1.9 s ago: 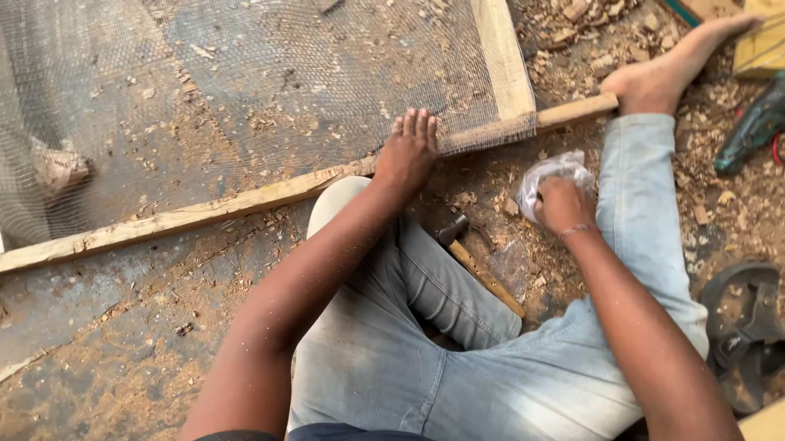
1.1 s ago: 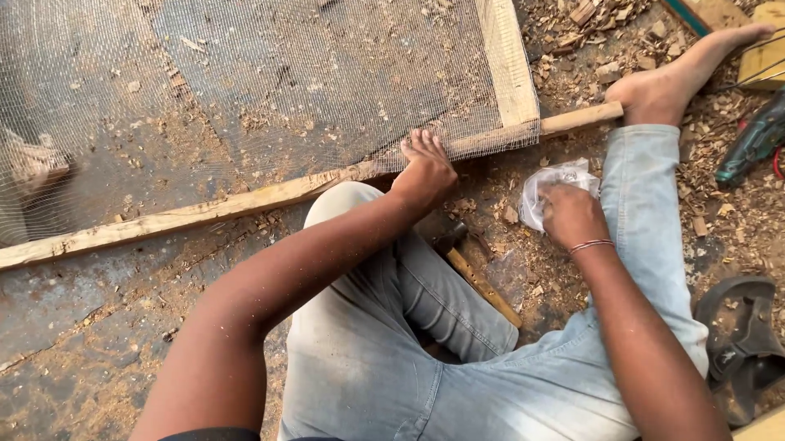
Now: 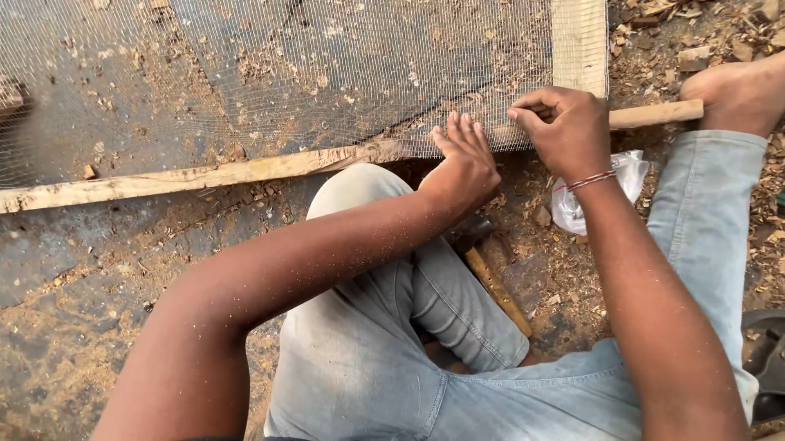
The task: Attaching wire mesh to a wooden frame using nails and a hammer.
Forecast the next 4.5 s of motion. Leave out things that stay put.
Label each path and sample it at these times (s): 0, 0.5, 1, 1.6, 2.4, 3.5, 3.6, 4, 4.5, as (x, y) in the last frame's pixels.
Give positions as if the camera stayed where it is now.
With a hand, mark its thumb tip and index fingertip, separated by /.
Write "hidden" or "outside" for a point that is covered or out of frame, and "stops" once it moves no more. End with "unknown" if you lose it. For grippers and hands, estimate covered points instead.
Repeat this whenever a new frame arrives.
hammer with wooden handle: (491, 279) (491, 279) (491, 279) (491, 279) (486, 270) (570, 166) (550, 178) (552, 179) (563, 185)
small metal nail: (512, 116) (508, 123) (507, 122) (506, 125) hidden (505, 132) (504, 135) (503, 138) hidden
left hand: (469, 154)/(476, 118) (470, 155)/(473, 121) (508, 124)/(500, 117) (503, 125)/(505, 121) (510, 130)/(508, 118) (505, 137)/(508, 125) (501, 138)/(507, 129) (506, 140)/(510, 131) (497, 141)/(502, 135)
right hand: (512, 109)/(516, 106) (505, 116)/(508, 117) (512, 130)/(513, 132) (521, 143)/(516, 126) (488, 290)/(501, 269) (559, 201)/(592, 139) (540, 217)/(569, 161) (545, 215)/(569, 159) (563, 222)/(582, 164)

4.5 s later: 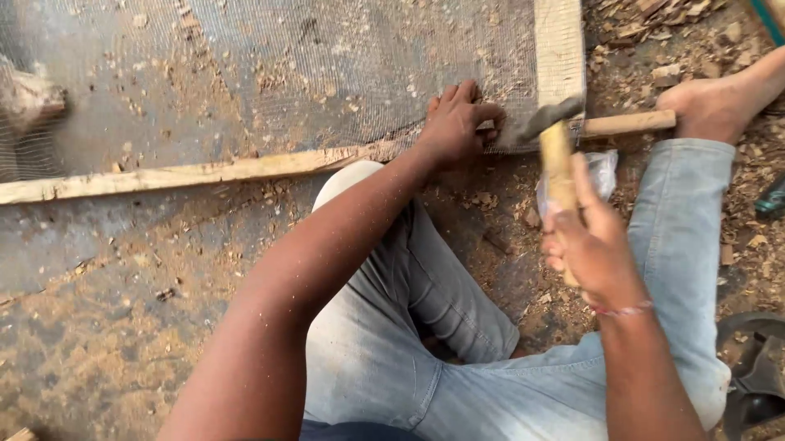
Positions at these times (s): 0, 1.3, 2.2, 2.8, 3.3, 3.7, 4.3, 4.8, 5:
hammer with wooden handle: (558, 178) (557, 182) (547, 189) (513, 240) (493, 285) stops
wire mesh sheet: (272, 54) (272, 54) (272, 54) (272, 54) (272, 54) (272, 54) (304, 13) (300, 23) (301, 27)
clear plastic bag of nails: (589, 179) (589, 179) (589, 179) (589, 179) (578, 194) (591, 202) (595, 202) (589, 203) (590, 205)
left hand: (495, 132)/(500, 126) (489, 152)/(488, 94) (454, 145)/(482, 85) (471, 135)/(492, 109) (438, 141)/(488, 100) (423, 118)/(434, 71) (400, 167)/(414, 58) (402, 148)/(411, 79) (401, 143)/(402, 92)
right hand: (556, 214)/(577, 156) (553, 206)/(565, 155) (545, 220)/(569, 164) (518, 280)/(523, 229) (558, 210)/(556, 193) (573, 212)/(568, 211) (567, 222)/(580, 206) (574, 218)/(572, 215) (575, 219)/(567, 211)

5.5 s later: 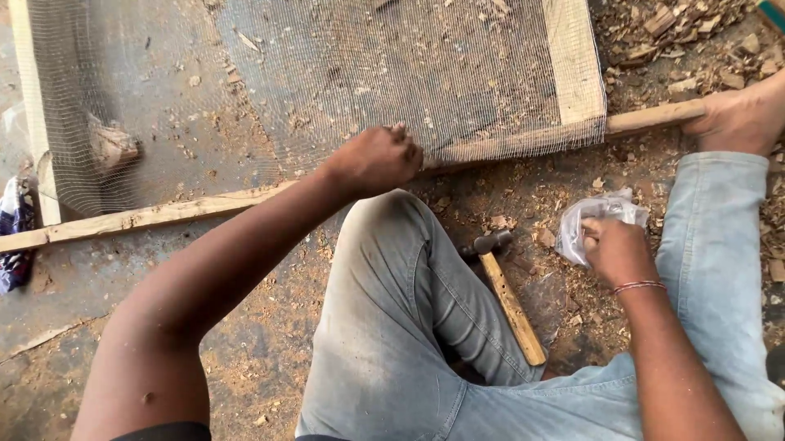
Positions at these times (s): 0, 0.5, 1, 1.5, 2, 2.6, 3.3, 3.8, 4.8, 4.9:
hammer with wooden handle: (508, 298) (508, 298) (508, 298) (508, 298) (508, 298) (508, 298) (508, 298) (500, 294) (473, 191) (480, 154)
wire mesh sheet: (316, 76) (309, 84) (308, 81) (306, 85) (308, 86) (275, 103) stops
small metal nail: hidden (583, 194) (447, 133) (438, 143) (438, 148) (438, 148) (444, 164) (440, 155) stops
left hand: (409, 158)/(393, 154) (417, 160)/(420, 147) (418, 170)/(396, 170) (414, 180)/(399, 177) (422, 173)/(402, 171) (437, 153)/(437, 143) (445, 164)/(443, 156) (440, 164)/(438, 152) stops
right hand: (585, 242)/(580, 226) (585, 199)/(586, 189) (454, 128)/(453, 125) (439, 137)/(445, 139) (441, 146)/(447, 151) (442, 156)/(446, 151) (450, 176)/(449, 163) (483, 290)/(511, 266) (473, 205)/(484, 146) (475, 182)/(497, 113)

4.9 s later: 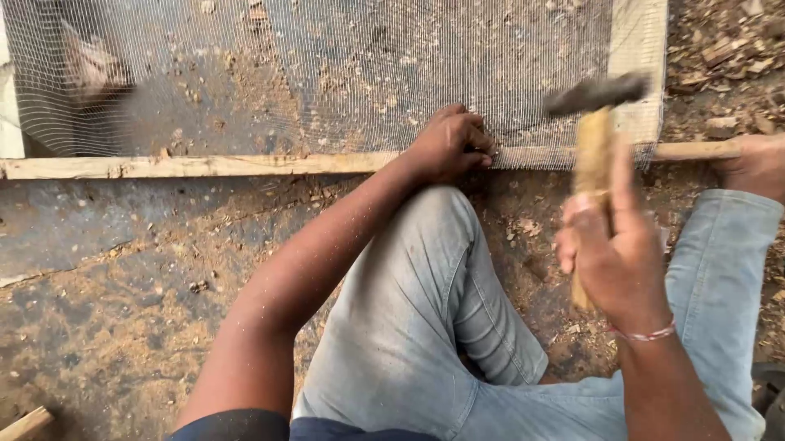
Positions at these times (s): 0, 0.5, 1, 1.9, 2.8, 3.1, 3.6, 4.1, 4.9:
hammer with wooden handle: (592, 181) (597, 164) (566, 174) (620, 173) (690, 148) (568, 189) (555, 195) (526, 259) (533, 296)
wooden frame: (319, 27) (319, 27) (319, 27) (319, 27) (319, 27) (319, 27) (319, 27) (319, 27) (348, 40)
wire mesh sheet: (331, 49) (331, 49) (331, 49) (331, 49) (331, 49) (331, 49) (331, 49) (331, 49) (350, 42)
left hand: (485, 165)/(488, 153) (484, 167)/(486, 156) (483, 167)/(476, 139) (478, 180)/(475, 131) (479, 181)/(476, 131) (475, 176)/(479, 118) (471, 181)/(479, 131) (410, 179)/(404, 146) (285, 221)/(251, 202)
right hand: (569, 205)/(605, 136) (573, 190)/(611, 122) (546, 202)/(563, 151) (574, 221)/(593, 178) (639, 198)/(727, 151) (550, 217)/(571, 150) (530, 224)/(560, 181) (532, 284)/(529, 238) (544, 312)/(556, 274)

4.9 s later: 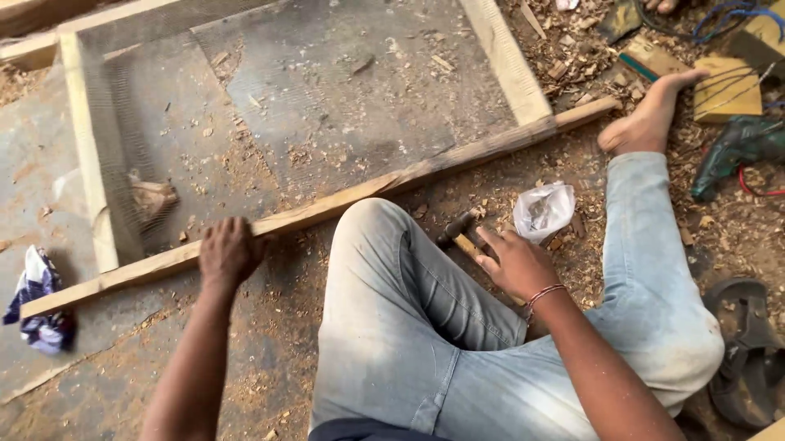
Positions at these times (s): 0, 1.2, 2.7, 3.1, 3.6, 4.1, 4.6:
wooden frame: (300, 104) (329, 86) stops
wire mesh sheet: (300, 104) (344, 81) (343, 111) (334, 104) (329, 109) stops
clear plastic bag of nails: (543, 211) (547, 204) (522, 183) stops
small metal nail: hidden hidden (512, 193) (428, 137) (395, 129) (392, 131) (433, 121)
left hand: (269, 237)/(242, 228) (324, 179)/(339, 119) (361, 182)/(359, 157) (388, 170)/(383, 128) (383, 155)/(380, 137) (384, 160)/(377, 150) (390, 167)/(384, 153)
right hand: (480, 259)/(482, 226) (532, 227)/(534, 219) (515, 198)/(514, 187) (433, 136)/(433, 128) (397, 125)/(397, 121) (396, 127)/(396, 125) (435, 120)/(438, 119)

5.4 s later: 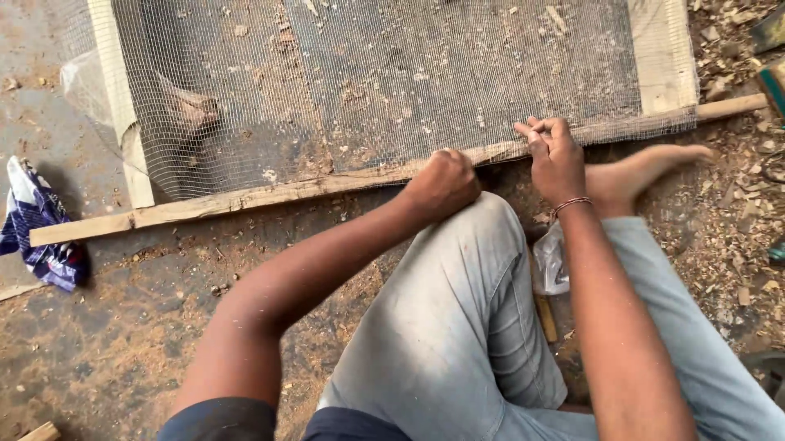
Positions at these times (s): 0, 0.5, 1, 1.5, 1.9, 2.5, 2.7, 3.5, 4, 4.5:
hammer with wooden handle: (542, 304) (542, 304) (542, 304) (542, 304) (542, 304) (542, 304) (542, 304) (542, 304) (542, 304) (561, 259)
wire mesh sheet: (380, 69) (395, 71) (403, 81) (396, 74) (392, 59) (399, 62) stops
small metal nail: (529, 131) (494, 131) (469, 141) (457, 144) (452, 135) (460, 135) (461, 135) (459, 143) stops
left hand: (456, 171)/(441, 177) (457, 179)/(441, 172) (457, 173)/(452, 160) (453, 174)/(439, 174) (451, 138)/(453, 130) (460, 138)/(457, 131) (461, 137)/(457, 132) (460, 142)/(458, 141) (460, 147)/(459, 140) (462, 152)/(461, 141)
right hand: (533, 133)/(536, 132) (498, 129)/(499, 126) (470, 135)/(473, 133) (456, 144)/(466, 140) (460, 135)/(469, 137) (467, 139)/(473, 136) (468, 142)/(471, 134) (557, 186)/(561, 159) (535, 320)/(538, 290) (550, 281)/(560, 265)

